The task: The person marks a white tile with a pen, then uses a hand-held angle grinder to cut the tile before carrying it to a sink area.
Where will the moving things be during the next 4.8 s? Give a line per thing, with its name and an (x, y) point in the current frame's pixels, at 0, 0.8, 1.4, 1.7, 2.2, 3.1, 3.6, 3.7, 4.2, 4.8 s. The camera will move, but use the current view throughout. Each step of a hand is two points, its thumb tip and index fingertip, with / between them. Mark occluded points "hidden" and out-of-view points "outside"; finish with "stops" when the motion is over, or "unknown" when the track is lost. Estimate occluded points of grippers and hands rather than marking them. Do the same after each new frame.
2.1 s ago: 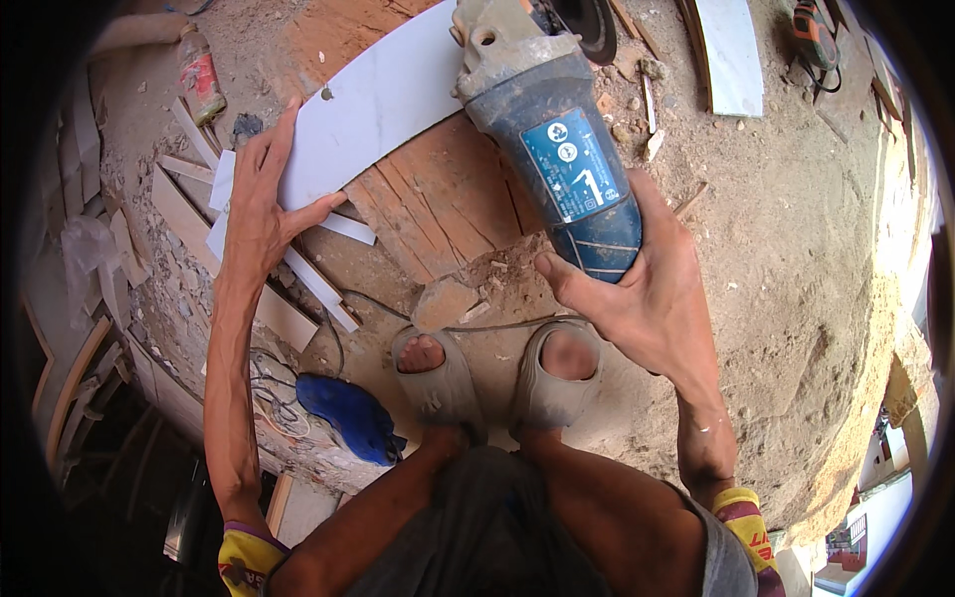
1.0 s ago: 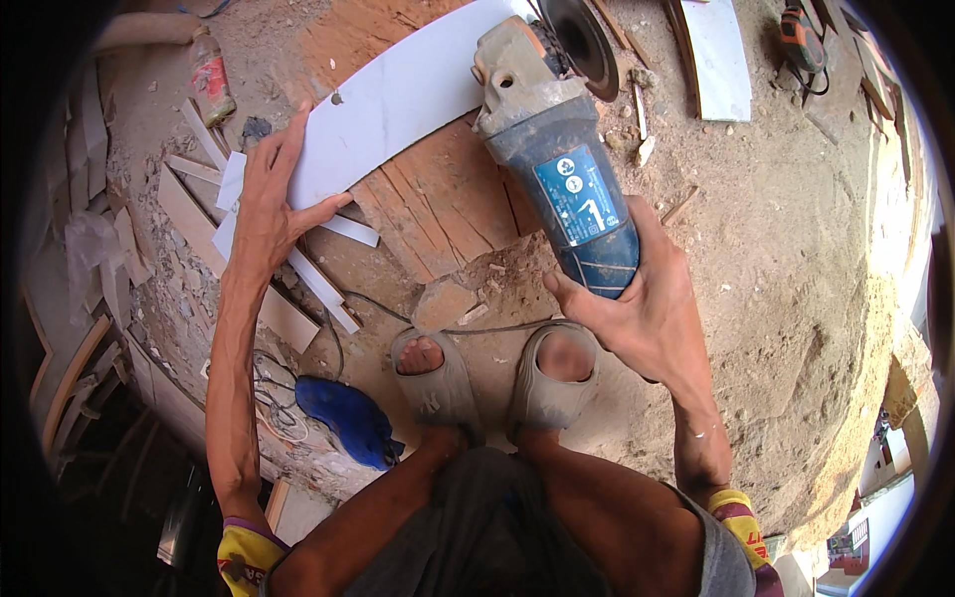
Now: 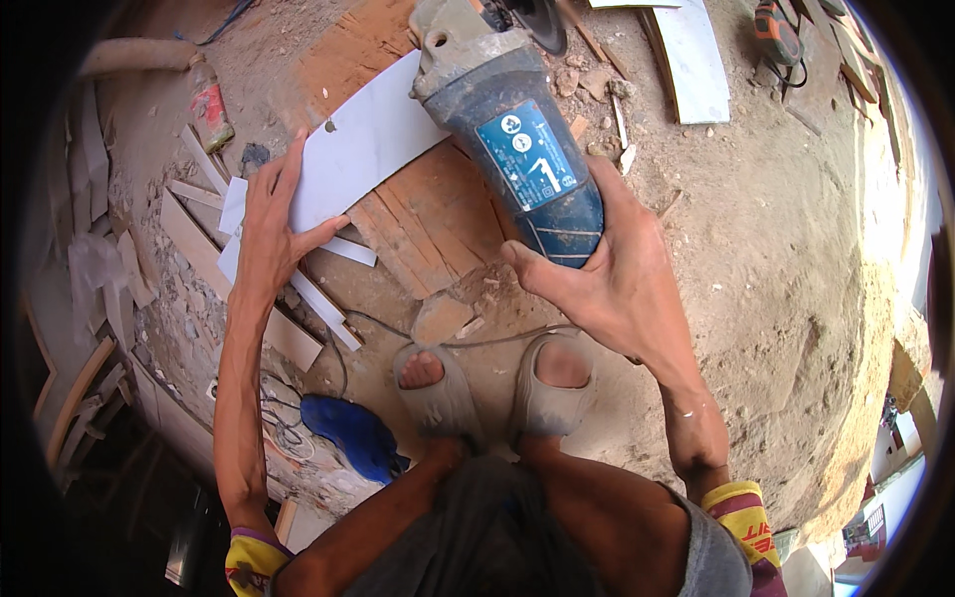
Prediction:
blue angle grinder: (515, 131) (484, 93) (488, 99) (479, 86) (474, 75) (484, 87) (485, 90) (486, 92) (492, 99) (496, 107)
right hand: (518, 258)/(553, 197) (490, 210)/(529, 147) (492, 215)/(533, 145) (491, 198)/(528, 141) (486, 184)/(524, 126) (495, 199)/(533, 142) (499, 201)/(536, 146) (500, 206)/(537, 151) (504, 209)/(536, 153) (510, 220)/(543, 161)

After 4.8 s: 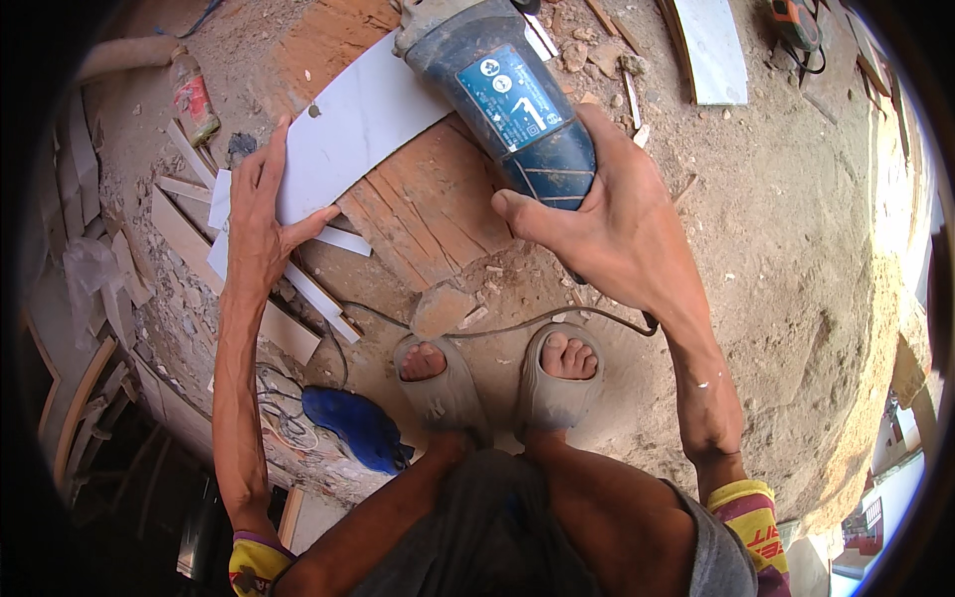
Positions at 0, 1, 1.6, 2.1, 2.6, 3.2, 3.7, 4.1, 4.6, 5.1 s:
blue angle grinder: (498, 81) (508, 91) (514, 98) (517, 104) (520, 109) (524, 117) (528, 121) (530, 124) stops
right hand: (517, 208)/(552, 140) (520, 219)/(557, 151) (523, 224)/(559, 156) (526, 232)/(562, 163) (531, 237)/(567, 170) (534, 245)/(569, 176) (534, 248)/(572, 178) (537, 251)/(574, 181) stops

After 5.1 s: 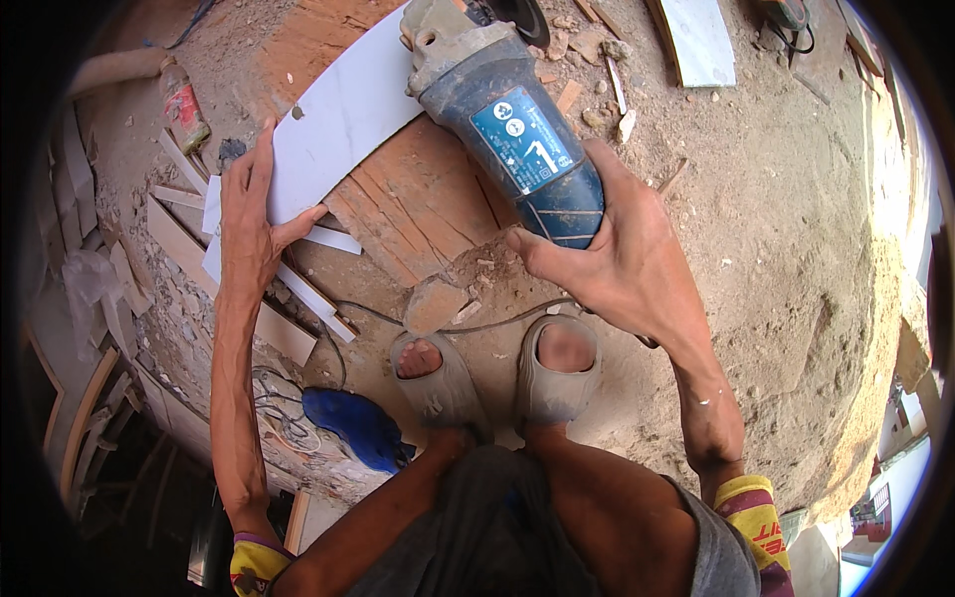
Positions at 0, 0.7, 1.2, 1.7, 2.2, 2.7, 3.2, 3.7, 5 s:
long white tile strip: (366, 94) (368, 92) (384, 81) (343, 125) (343, 125) (331, 107) (164, 377) (327, 555) outside
blue angle grinder: (510, 118) (519, 122) (613, 126) (544, 255) (457, 524) (293, 544) (143, 280) (178, 327) (150, 422)
left hand: (330, 215)/(275, 122) (330, 214)/(276, 121) (345, 205)/(285, 119) (537, 276)/(547, 168) (499, 245)/(418, 132) (295, 270)/(236, 212) (257, 431)/(216, 421) outside/(348, 582) outside
right hand: (522, 244)/(555, 175) (527, 247)/(559, 181) (580, 262)/(611, 191) (510, 321)/(564, 247) (544, 328)/(601, 268) (580, 279)/(637, 240) (434, 202)/(481, 122) (435, 177)/(483, 104) unknown

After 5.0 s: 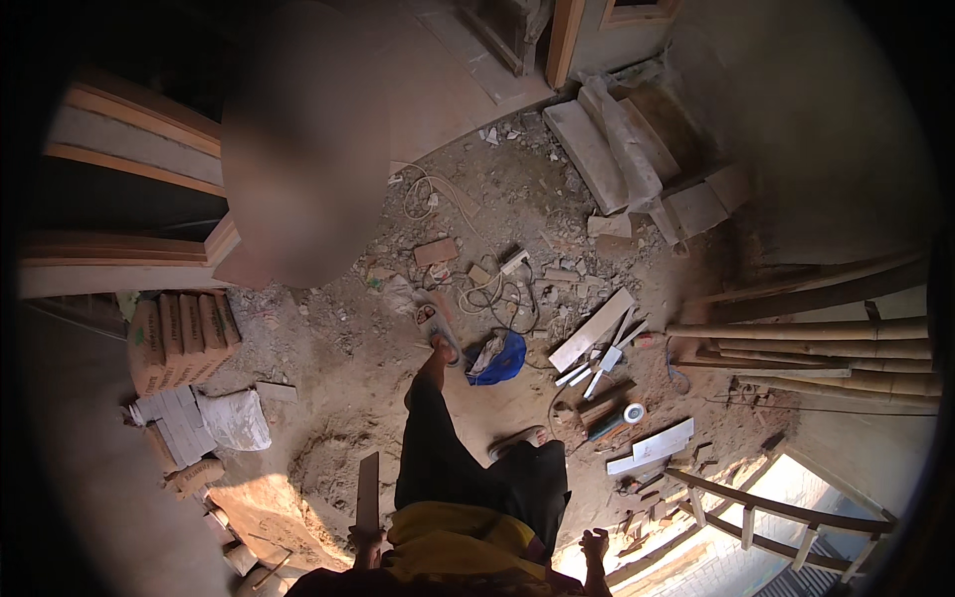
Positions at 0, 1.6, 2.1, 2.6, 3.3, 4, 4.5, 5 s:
long white tile strip: (369, 500) (273, 111) outside outside outside outside outside outside
left hand: (385, 525)/(358, 519) (274, 103)/(254, 125) outside outside outside outside outside outside
right hand: (583, 531)/(596, 527) (429, 35)/(435, 36) outside outside outside outside outside outside

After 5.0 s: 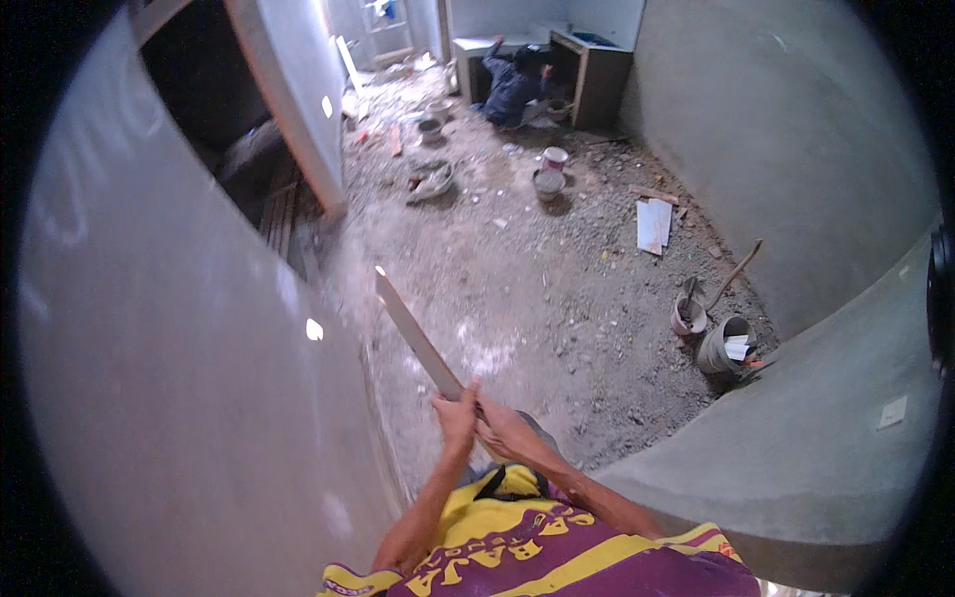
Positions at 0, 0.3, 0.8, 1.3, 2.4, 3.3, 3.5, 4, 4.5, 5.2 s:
long white tile strip: (430, 355) (506, 271) (551, 211) (560, 138) (571, 86) (554, 76) (549, 71) (553, 74) (560, 73) (576, 52)
left hand: (472, 380)/(449, 389) (508, 268)/(492, 278) (404, 315)/(405, 329) (408, 123)/(404, 128) (462, 116)/(460, 120) (456, 92)/(455, 95) (466, 89)/(464, 92) (473, 79)/(469, 84) (478, 78)/(476, 83) (487, 83)/(484, 87)
right hand: (474, 419)/(472, 405) (524, 275)/(526, 271) (551, 187)/(551, 194) (547, 110)/(550, 118) (558, 63)/(560, 70) (548, 56)/(552, 65) (546, 52)/(547, 59) (553, 58)/(553, 62) (559, 60)/(563, 63) (564, 83)/(566, 85)

